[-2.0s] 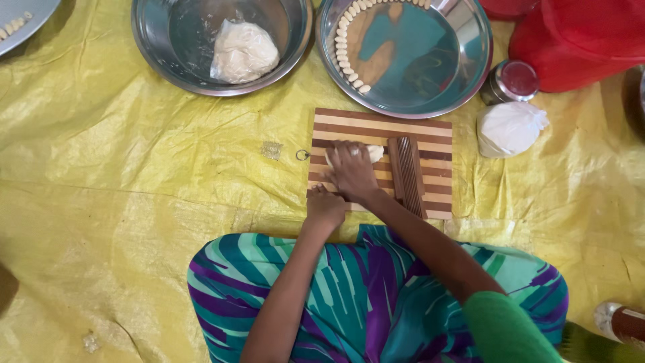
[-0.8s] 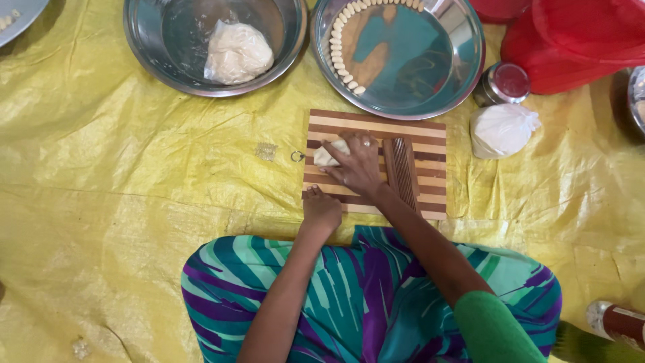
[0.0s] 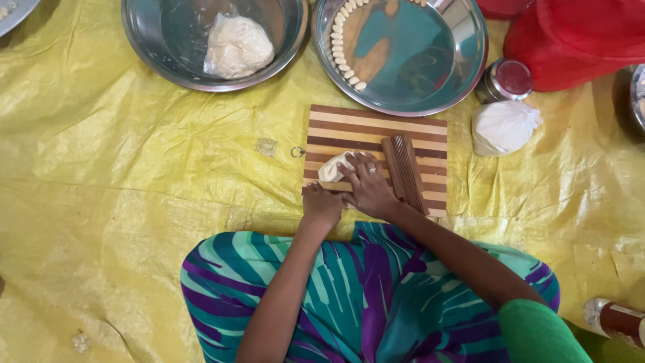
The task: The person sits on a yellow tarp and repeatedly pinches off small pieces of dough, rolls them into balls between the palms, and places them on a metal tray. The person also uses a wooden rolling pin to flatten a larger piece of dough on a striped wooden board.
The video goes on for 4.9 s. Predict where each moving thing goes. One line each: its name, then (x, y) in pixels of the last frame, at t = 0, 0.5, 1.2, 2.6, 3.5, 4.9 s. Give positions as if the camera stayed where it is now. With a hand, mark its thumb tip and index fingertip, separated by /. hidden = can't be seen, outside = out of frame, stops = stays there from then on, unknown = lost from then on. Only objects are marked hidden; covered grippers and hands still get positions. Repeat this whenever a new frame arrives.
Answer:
oblong lump of dough: (336, 167) (322, 151) (324, 140) (330, 154) (327, 168) (325, 137)
right hand: (336, 197)/(338, 161) (316, 155)/(321, 143) (315, 150)/(325, 135) (317, 168)/(322, 140) (318, 187)/(315, 160) (322, 157)/(325, 134)

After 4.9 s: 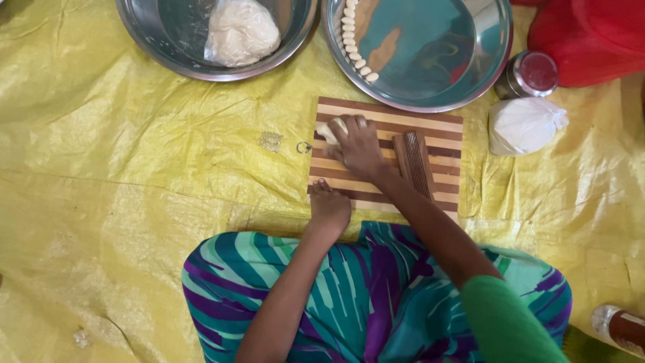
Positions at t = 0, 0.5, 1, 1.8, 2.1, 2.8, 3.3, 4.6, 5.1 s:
oblong lump of dough: (333, 130) (342, 151) (337, 151) (351, 164) (339, 169) (341, 144) (345, 143) (327, 138) (351, 153)
right hand: (328, 152)/(332, 127) (322, 165)/(326, 152) (320, 172)/(322, 142) (338, 189)/(329, 164) (331, 186)/(329, 166) (330, 160)/(330, 139) (330, 171)/(335, 141) (319, 146)/(332, 134) (336, 187)/(331, 150)

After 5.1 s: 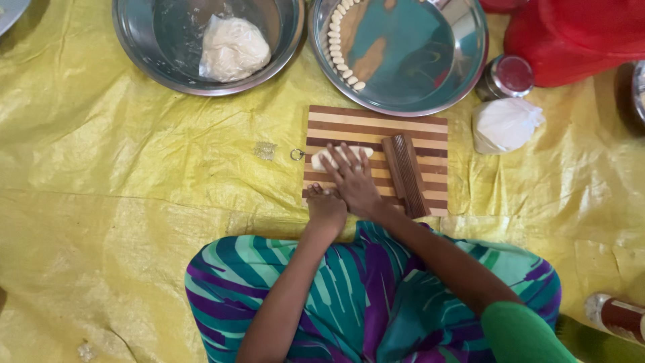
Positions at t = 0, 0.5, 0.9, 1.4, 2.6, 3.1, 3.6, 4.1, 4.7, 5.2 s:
small dough piece: hidden hidden hidden hidden (392, 267) (384, 230) hidden hidden hidden hidden
left hand: (339, 205)/(331, 192) (357, 185)/(353, 165) (368, 186)/(366, 156) (362, 182)/(365, 156) (380, 228)/(402, 198) (393, 228)/(397, 218) (365, 206)/(369, 200) (347, 189)/(350, 178) (323, 212)/(345, 176) (338, 207)/(362, 181)
right hand: (329, 190)/(322, 155) (377, 166)/(373, 148) (376, 169)/(371, 148) (370, 167)/(369, 161) (396, 279)/(399, 255) (398, 241)/(398, 231) (380, 164)/(380, 158) (362, 174)/(357, 159) (322, 202)/(325, 171) (337, 196)/(367, 178)

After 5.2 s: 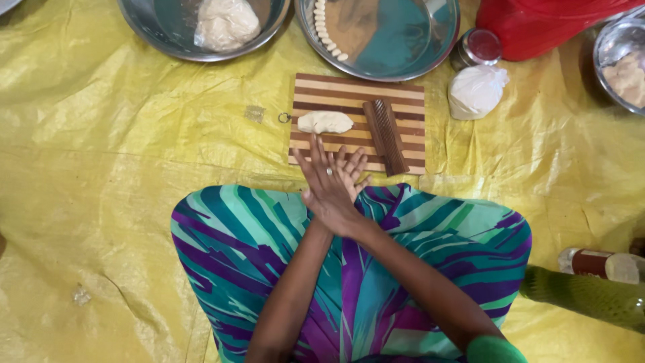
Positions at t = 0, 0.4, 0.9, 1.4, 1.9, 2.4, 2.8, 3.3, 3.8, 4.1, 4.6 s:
ridged wooden shaping paddle: (386, 136) (386, 136) (386, 136) (386, 136) (386, 136) (386, 136) (386, 136) (386, 136) (386, 142) (387, 148) (399, 160)
small dough piece: hidden hidden hidden hidden (333, 193) (378, 186) (401, 181) (428, 176) (435, 191) (433, 190) (397, 150)
left hand: (322, 160)/(345, 142) (318, 162)/(345, 148) (310, 167)/(342, 145) (321, 167)/(344, 149) (302, 163)/(342, 140) (333, 169)/(358, 157) (347, 162)/(376, 155) (378, 179)/(378, 177) (377, 174)/(376, 176) (382, 176)/(379, 181) (388, 186)/(382, 197)
right hand: (323, 157)/(351, 141) (301, 180)/(293, 150) (308, 172)/(305, 143) (316, 153)/(347, 141) (336, 190)/(329, 182) (373, 191)/(372, 186) (393, 187)/(389, 179) (435, 182)/(429, 176) (434, 189)/(432, 187) (431, 192)/(431, 186) (394, 154)/(398, 145)

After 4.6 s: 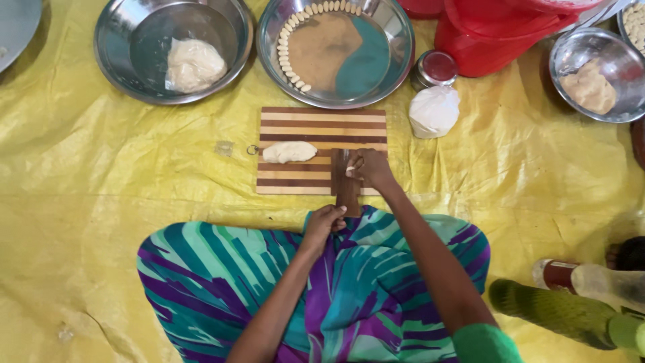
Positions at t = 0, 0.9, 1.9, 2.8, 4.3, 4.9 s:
ridged wooden shaping paddle: (347, 183) (337, 177) (337, 166) (336, 168) (344, 158) (344, 158)
small dough piece: (351, 170) (340, 159) (319, 100) (306, 92) (302, 88) (302, 88)
left hand: (343, 207)/(338, 218) (335, 205)/(334, 215) (333, 202)/(334, 206) (327, 203)/(324, 204) (297, 178)/(295, 160) (298, 181)/(295, 152)
right hand: (347, 175)/(351, 166) (343, 156)/(348, 142) (323, 98)/(324, 96) (313, 91)/(311, 88) (306, 157)/(306, 155) (302, 156)/(302, 150)

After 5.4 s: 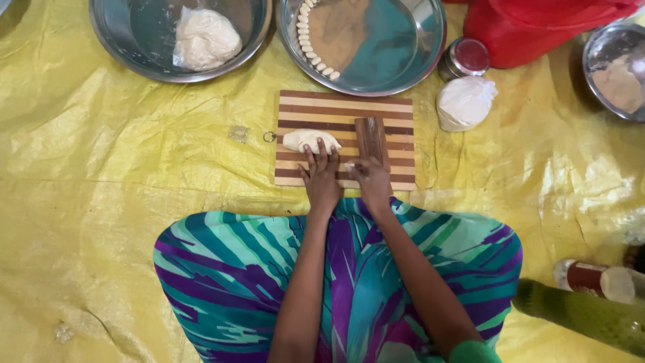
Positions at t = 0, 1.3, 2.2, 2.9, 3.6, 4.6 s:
small dough piece: (349, 165) hidden hidden hidden hidden (424, 153)
left hand: (332, 177)/(334, 147) (307, 184)/(343, 160) (309, 187)/(338, 165) (320, 185)/(343, 167) (283, 194)/(297, 171) (371, 182)/(369, 186)
right hand: (350, 168)/(350, 161) (285, 200)/(298, 165) (297, 191)/(314, 167) (301, 198)/(309, 167) (333, 210)/(322, 203) (444, 165)/(436, 154)

